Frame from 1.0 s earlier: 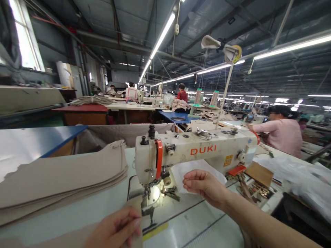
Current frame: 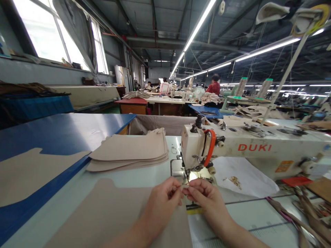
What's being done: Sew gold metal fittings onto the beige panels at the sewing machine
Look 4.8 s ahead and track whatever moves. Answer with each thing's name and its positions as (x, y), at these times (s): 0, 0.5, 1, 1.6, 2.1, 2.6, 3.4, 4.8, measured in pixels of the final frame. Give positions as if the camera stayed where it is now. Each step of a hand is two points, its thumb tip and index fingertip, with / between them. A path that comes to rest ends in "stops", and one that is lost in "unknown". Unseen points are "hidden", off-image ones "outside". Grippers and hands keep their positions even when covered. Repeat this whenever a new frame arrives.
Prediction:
beige panel: (114, 217) (125, 202) (126, 199) (129, 191) (127, 193) (129, 210) (132, 210) (129, 223)
gold metal fitting: (186, 187) (185, 189) (185, 192) (184, 194) (183, 194) (186, 192) (189, 192) hidden
small beige fabric tab: (183, 187) (183, 191) (183, 192) (181, 194) (181, 195) (185, 194) (186, 193) (183, 186)
left hand: (183, 189)/(182, 195) (187, 191)/(184, 199) (187, 187)/(181, 193) (189, 194)/(180, 196) (180, 197)/(178, 197) (187, 195)/(181, 192) (186, 194)/(185, 192) (182, 194)/(183, 196)
right hand: (188, 188)/(189, 188) (189, 192)/(186, 192) (185, 196)/(187, 194) (187, 194)/(188, 194) (188, 199)/(188, 200) (190, 196)/(191, 201) (189, 194)/(190, 198) (185, 192)/(185, 196)

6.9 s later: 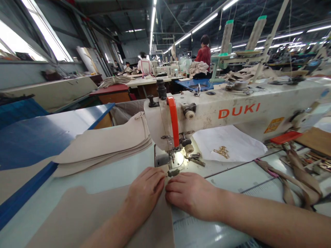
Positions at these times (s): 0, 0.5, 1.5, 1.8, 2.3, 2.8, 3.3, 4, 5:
beige panel: (101, 217) (99, 219) (100, 224) (97, 227) (111, 211) (118, 198) (119, 199) (118, 204) (120, 198)
left hand: (164, 177)/(167, 180) (164, 177)/(168, 180) (164, 178)/(168, 181) (163, 179)/(168, 181) (170, 167)/(175, 170) (171, 159)/(175, 162) (171, 159)/(174, 161) (170, 166)/(174, 162) (168, 165)/(172, 160)
right hand: (169, 205)/(173, 204) (169, 204)/(173, 203) (168, 196)/(170, 195) (168, 195)/(169, 193) (176, 183)/(178, 182) (178, 174)/(176, 172) (177, 173)/(176, 172) (177, 177)/(176, 175) (176, 177)/(177, 176)

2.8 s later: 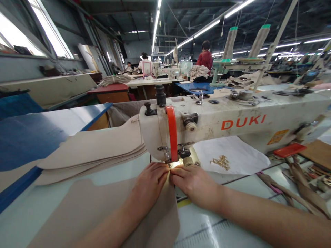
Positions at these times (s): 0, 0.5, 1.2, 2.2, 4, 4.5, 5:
beige panel: (106, 214) (108, 214) (104, 227) (108, 218) outside (89, 146) (82, 152)
beige panel: (13, 178) (13, 178) (13, 178) (13, 178) (13, 178) (13, 178) outside
left hand: (169, 170)/(172, 173) (168, 170)/(172, 172) (166, 178)/(171, 172) (165, 176)/(169, 169) outside (105, 160)/(104, 147) outside
right hand: (175, 186)/(173, 185) (174, 186)/(173, 184) (174, 191)/(173, 188) (173, 190)/(174, 188) (165, 219)/(154, 217) (166, 211)/(155, 217) (163, 213)/(154, 218)

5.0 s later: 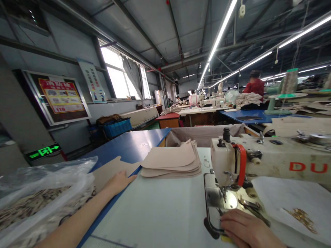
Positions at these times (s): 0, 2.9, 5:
beige panel: (110, 174) outside (205, 208)
left hand: (135, 174)/(128, 175) (40, 208)/(43, 217) unknown
right hand: (228, 228)/(219, 229) outside/(187, 236) (313, 216)/(306, 219)

